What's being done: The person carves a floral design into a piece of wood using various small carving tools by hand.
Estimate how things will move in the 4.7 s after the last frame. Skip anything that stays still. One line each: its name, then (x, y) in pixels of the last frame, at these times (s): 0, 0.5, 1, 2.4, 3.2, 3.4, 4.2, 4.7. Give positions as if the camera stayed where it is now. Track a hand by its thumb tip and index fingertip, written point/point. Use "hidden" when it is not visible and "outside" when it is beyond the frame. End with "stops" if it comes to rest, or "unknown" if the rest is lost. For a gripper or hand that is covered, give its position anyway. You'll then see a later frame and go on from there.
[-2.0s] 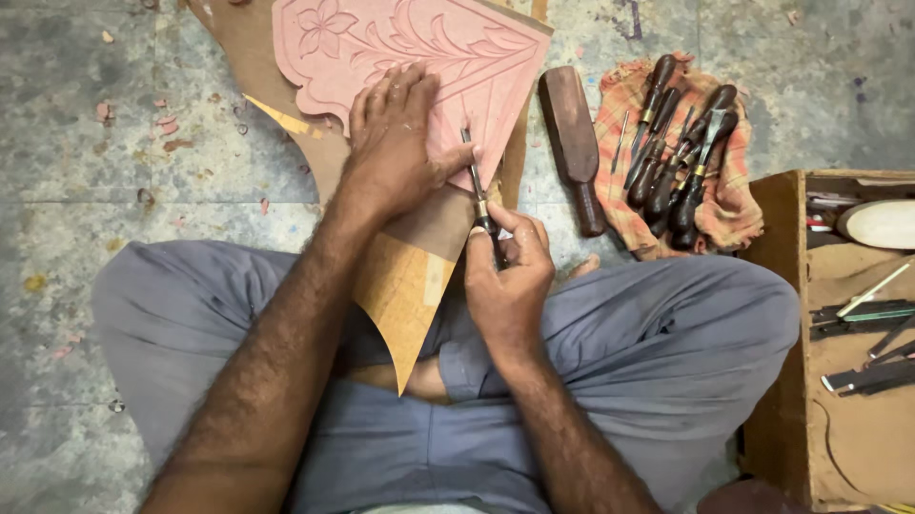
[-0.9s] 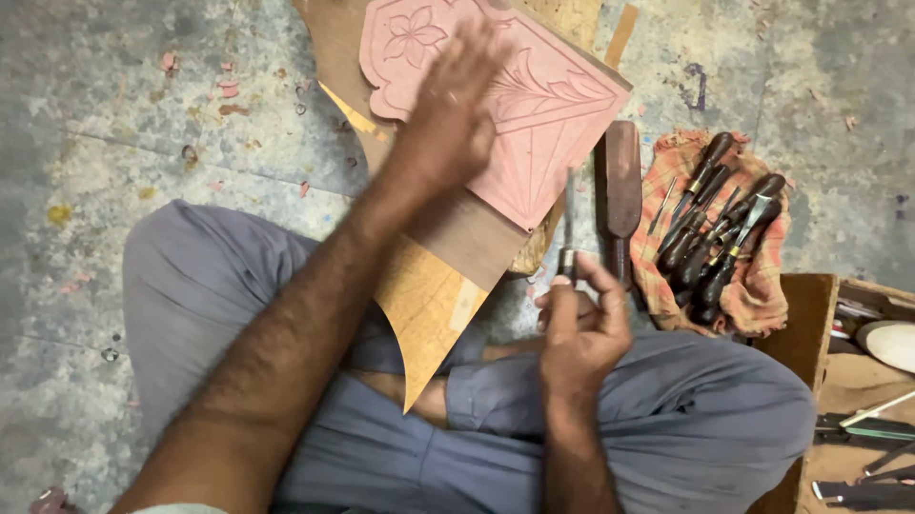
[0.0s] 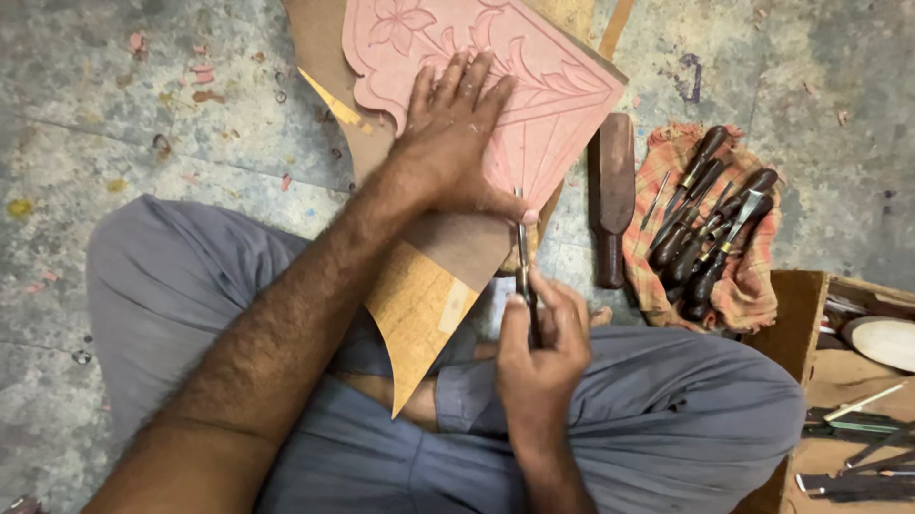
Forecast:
small carving chisel with dark handle and brass ferrule: (525, 271) (526, 265) (528, 251) (527, 235) (579, 227) (590, 234) stops
left hand: (521, 226)/(506, 74) (521, 221)/(507, 78) (524, 213)/(508, 80) (530, 189)/(508, 78) (527, 178)/(510, 82) (458, 56)/(448, 21) (531, 199)/(523, 113) (363, 30)/outside
right hand: (518, 302)/(532, 272) (522, 294)/(537, 267) (520, 279)/(533, 253) (522, 264)/(536, 236) (573, 253)/(590, 228) (584, 259)/(601, 237) (590, 258)/(610, 236) (585, 267)/(607, 245)

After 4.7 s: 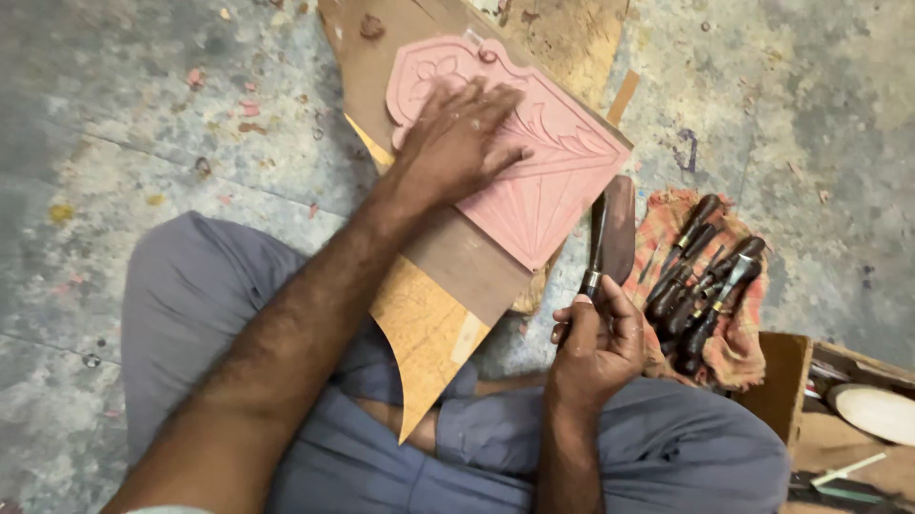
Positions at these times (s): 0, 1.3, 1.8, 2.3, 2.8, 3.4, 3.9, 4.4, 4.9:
small carving chisel with dark handle and brass ferrule: (592, 276) (528, 282) (531, 270) (529, 257) (530, 262) (529, 254) (546, 278) (528, 287) (530, 278)
left hand: (395, 77)/(358, 27) (528, 245)/(523, 119) (531, 227)/(523, 122) (533, 217)/(520, 125) (529, 220)/(520, 123) (530, 210)/(519, 127) (520, 163)/(521, 132) (521, 252)/(518, 119) (527, 240)/(519, 118)
right hand: (584, 299)/(604, 281) (521, 308)/(535, 283) (525, 294)/(537, 268) (524, 279)/(534, 253) (527, 284)/(537, 255) (527, 276)/(536, 251) (540, 303)/(555, 279) (523, 311)/(537, 287) (523, 303)/(537, 280)

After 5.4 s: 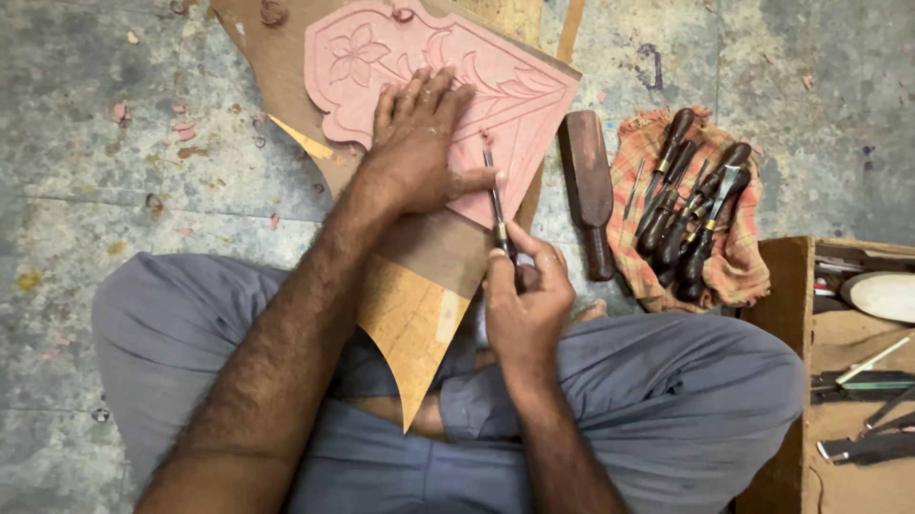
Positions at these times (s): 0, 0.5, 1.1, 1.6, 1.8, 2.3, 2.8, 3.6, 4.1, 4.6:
small carving chisel with dark handle and brass ferrule: (500, 230) (498, 217) (504, 211) (583, 238) (579, 254) (499, 254) (494, 258) (491, 236) (492, 232) (494, 221)
left hand: (493, 185)/(463, 87) (494, 169)/(465, 89) (495, 161)/(465, 86) (491, 143)/(461, 83) (478, 130)/(459, 91) (481, 176)/(448, 81) (485, 222)/(454, 88) (486, 190)/(455, 89) (488, 183)/(456, 90) (486, 170)/(456, 90)
right hand: (499, 254)/(506, 227) (500, 236)/(508, 213) (508, 234)/(512, 206) (585, 269)/(599, 237) (581, 284)/(593, 256) (502, 278)/(509, 250) (493, 284)/(501, 255) (495, 256)/(499, 230) (497, 252)/(498, 224) (495, 239)/(498, 212)

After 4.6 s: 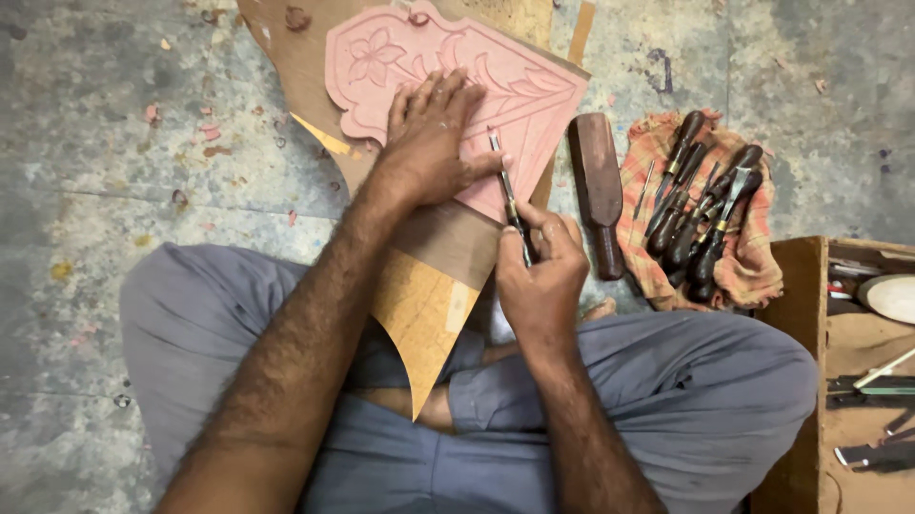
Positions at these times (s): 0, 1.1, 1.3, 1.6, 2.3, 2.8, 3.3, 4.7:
small carving chisel with dark handle and brass ferrule: (512, 211) (505, 245) (504, 227) (504, 225) (507, 208) (506, 211) (556, 224) (512, 230)
left hand: (504, 163)/(476, 86) (502, 206)/(468, 86) (506, 193)/(472, 85) (505, 188)/(474, 88) (507, 171)/(477, 85) (503, 170)/(473, 89) (485, 136)/(467, 97) (500, 195)/(471, 99)
right hand: (513, 230)/(517, 203) (504, 271)/(515, 244) (501, 251)/(510, 225) (504, 246)/(512, 218) (510, 225)/(516, 201) (507, 232)/(513, 209) (557, 251)/(565, 222) (516, 252)/(518, 227)

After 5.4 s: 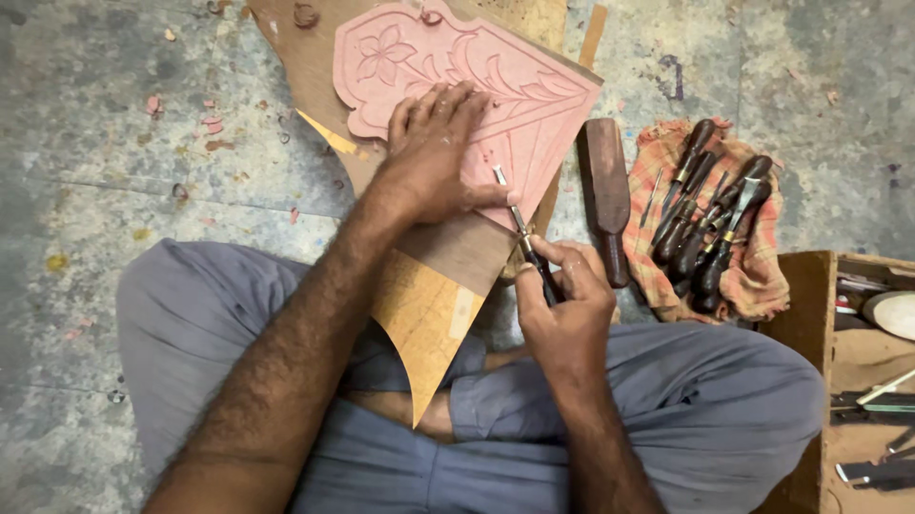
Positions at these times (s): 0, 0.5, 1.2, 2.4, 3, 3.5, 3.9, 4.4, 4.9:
small carving chisel with dark handle and brass ferrule: (525, 241) (515, 220) (560, 238) (528, 251) (557, 272) (535, 278) (532, 275) (536, 270) (519, 246)
left hand: (505, 200)/(477, 93) (501, 179)/(478, 88) (456, 102)/(468, 79) (511, 212)/(490, 89) (399, 113)/(378, 45) (516, 240)/(468, 97) (510, 235)/(469, 97) (503, 225)/(466, 98) (501, 206)/(468, 97)
right hand: (529, 268)/(534, 241) (520, 242)/(527, 216) (562, 264)/(570, 240) (533, 277)/(540, 249) (566, 303)/(572, 274) (544, 307)/(548, 278) (540, 300)/(545, 271) (546, 296)/(550, 268) (525, 268)/(529, 242)

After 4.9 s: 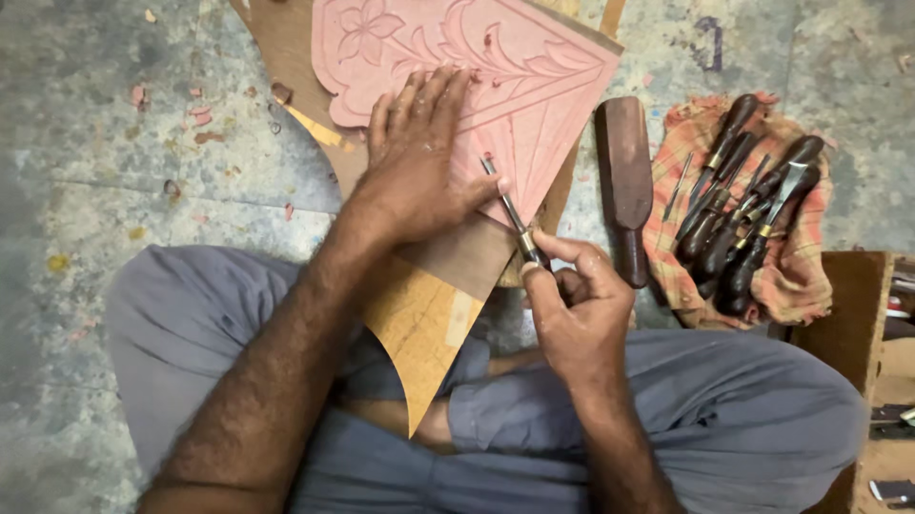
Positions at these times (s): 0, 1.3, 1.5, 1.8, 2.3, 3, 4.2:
small carving chisel with dark handle and brass ferrule: (526, 243) (513, 211) (532, 260) (523, 243) (513, 229) (562, 260) (538, 252)
left hand: (507, 195)/(466, 68) (495, 171)/(458, 60) (506, 206)/(457, 63) (505, 198)/(461, 66) (498, 179)/(457, 65) (469, 123)/(447, 54) (518, 205)/(476, 67)
right hand: (533, 268)/(538, 238) (521, 234)/(524, 207) (539, 288)/(543, 258) (532, 273)/(534, 242) (520, 253)/(524, 223) (570, 286)/(576, 260) (543, 280)/(548, 252)

